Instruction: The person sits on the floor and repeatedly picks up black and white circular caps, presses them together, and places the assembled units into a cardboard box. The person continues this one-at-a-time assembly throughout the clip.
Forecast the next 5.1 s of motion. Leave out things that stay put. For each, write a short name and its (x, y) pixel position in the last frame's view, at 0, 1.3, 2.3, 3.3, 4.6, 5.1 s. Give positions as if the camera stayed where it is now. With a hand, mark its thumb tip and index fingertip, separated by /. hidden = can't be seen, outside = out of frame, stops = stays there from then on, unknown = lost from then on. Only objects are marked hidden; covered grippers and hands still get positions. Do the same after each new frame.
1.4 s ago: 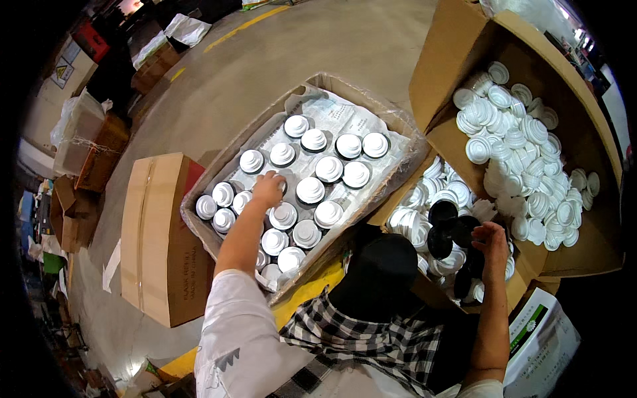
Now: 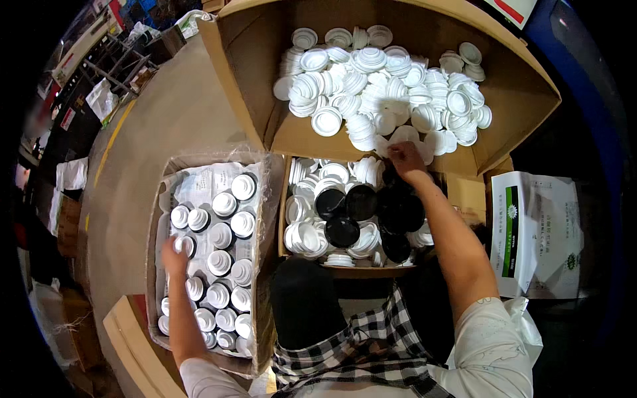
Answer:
white stepped cap: hidden (395, 172) (381, 188) (379, 189) (174, 261) (171, 261)
black round cap: (361, 202) (351, 168) (352, 182) (357, 181) hidden (179, 268)
left hand: (183, 244)/(174, 236) (321, 174)/(348, 153) (332, 179)/(361, 167) (382, 201)/(364, 165) (168, 267)/(167, 268) (166, 269)/(169, 272)
right hand: (390, 153)/(390, 150) (402, 186)/(389, 144) (380, 212)/(391, 155) (399, 173)/(385, 147) (379, 171)/(365, 177) (372, 187)/(365, 193)

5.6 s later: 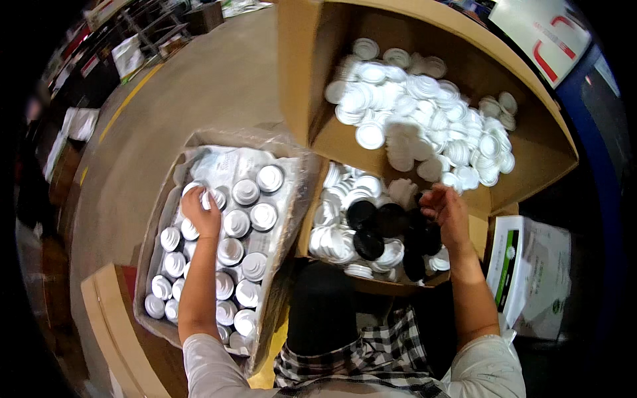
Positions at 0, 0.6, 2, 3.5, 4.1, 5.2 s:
white stepped cap: hidden hidden (474, 206) (432, 215) (440, 220) (444, 213)
black round cap: hidden hidden (410, 197) (406, 208) (428, 198) (408, 205)
left hand: (210, 195)/(204, 188) (407, 193)/(405, 174) (383, 183)/(399, 172) (403, 190)/(421, 184) (432, 210)/(429, 195) (393, 186)/(409, 183)
right hand: (451, 189)/(433, 188) (427, 197)/(431, 192) (476, 192)/(459, 177) (424, 237)/(435, 195) (453, 193)/(436, 192) (424, 229)/(440, 183)

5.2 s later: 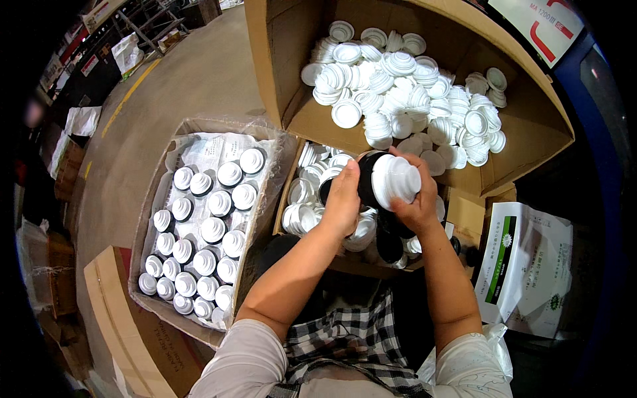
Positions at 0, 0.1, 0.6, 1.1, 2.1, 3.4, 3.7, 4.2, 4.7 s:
white stepped cap: (396, 182) (396, 181) (391, 179) (382, 175) (376, 183) (188, 230) stops
black round cap: (368, 178) (368, 178) (367, 172) (360, 165) (361, 169) hidden hidden (196, 236) (196, 236)
assembled black and white cap: (219, 203) (219, 203) (219, 203) (219, 203) (219, 203) (219, 203) (219, 203) (220, 210) (222, 218)
assembled black and white cap: (244, 196) (244, 196) (244, 196) (244, 196) (244, 196) (244, 196) (244, 196) (244, 196) (243, 221)
left hand: (349, 158)/(371, 157) (349, 158)/(371, 155) (353, 159)/(377, 152) (382, 178)/(373, 152) (365, 165)/(362, 167) (199, 215)/(193, 205) (224, 222)/(213, 204) (245, 201)/(240, 193) (246, 237)/(252, 213)
right hand: (381, 202)/(402, 154) (383, 201)/(404, 155) (374, 201)/(406, 156) (366, 207)/(397, 151) (401, 159)/(386, 156) (368, 192)/(360, 194) (360, 199)/(353, 198) (390, 179)/(381, 177) (410, 183)/(396, 177)

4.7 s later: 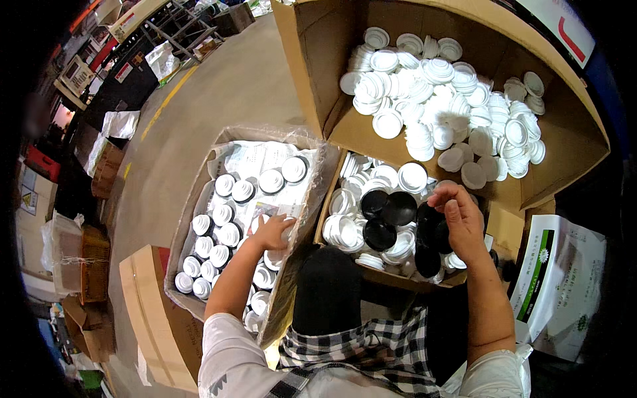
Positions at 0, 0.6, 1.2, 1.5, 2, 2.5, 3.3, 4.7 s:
white stepped cap: hidden hidden hidden hidden (448, 192) (443, 175) (427, 181) (424, 200)
black round cap: (399, 208) (399, 208) (399, 208) (401, 208) (403, 193) (404, 182) (399, 181) (418, 184)
assembled black and white cap: (294, 169) (293, 172) (301, 176) (294, 201) stops
left hand: (286, 244)/(293, 220) (297, 183)/(287, 161) (313, 179)/(309, 166) (402, 230)/(409, 198) (377, 182)/(410, 175) (373, 176)/(404, 166) (374, 181)/(391, 163) (413, 194)/(417, 175)
right hand: (449, 201)/(436, 193) (491, 165)/(484, 163) (451, 188)/(463, 177) (450, 192)/(455, 178) (451, 187)/(458, 177) (444, 181)/(443, 159) (420, 209)/(440, 164) (444, 174)/(430, 174)

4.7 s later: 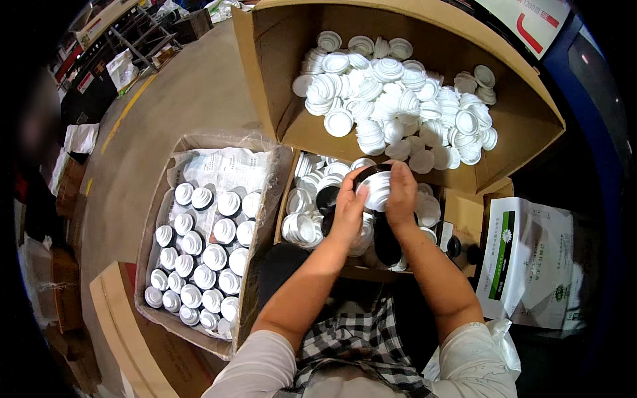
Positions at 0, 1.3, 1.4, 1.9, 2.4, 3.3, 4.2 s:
white stepped cap: (377, 191) (370, 187) (370, 186) (197, 204) (205, 220) stops
black round cap: (369, 174) (365, 177) (366, 177) hidden hidden (212, 229) (212, 229)
black round cap: hidden hidden hidden hidden hidden (385, 204) (352, 190)
left hand: (365, 184)/(368, 167) (345, 170)/(357, 180) (348, 170)/(358, 177) (188, 201)/(189, 202) (195, 220)/(196, 215) (385, 202)/(367, 198) (328, 180)/(349, 160)
right hand: (395, 164)/(382, 166) (385, 167)/(375, 174) (387, 165)/(376, 173) (375, 163)/(358, 169) (429, 150)/(407, 151) (383, 173)/(390, 170) (392, 179)/(393, 154)

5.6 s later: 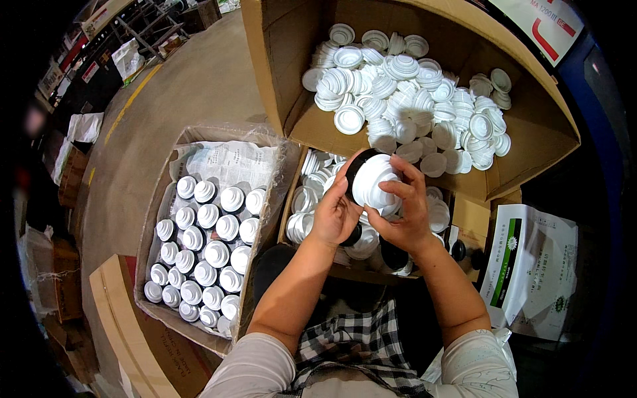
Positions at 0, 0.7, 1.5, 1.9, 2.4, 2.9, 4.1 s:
white stepped cap: (377, 184) (376, 185) (385, 197) (311, 161) (251, 174) stops
black round cap: (356, 171) (354, 169) (385, 182) (312, 180) (261, 180) (261, 185) (261, 185)
white stepped cap: hidden hidden hidden hidden (388, 203) (387, 178) (406, 182)
black round cap: (339, 200) (339, 200) (339, 200) (339, 200) (339, 200) (337, 180) (369, 185)
left hand: (342, 177)/(364, 154) (369, 190)/(358, 157) (356, 172)/(365, 188) (278, 158)/(288, 153) (239, 158)/(236, 159) (327, 171)/(323, 167) (335, 177)/(366, 162)
right hand: (373, 207)/(384, 183) (384, 202)/(396, 163) (397, 171)/(386, 182) (416, 153)/(398, 154) (389, 191)/(390, 180) (399, 174)/(401, 161) (403, 209)/(416, 160)

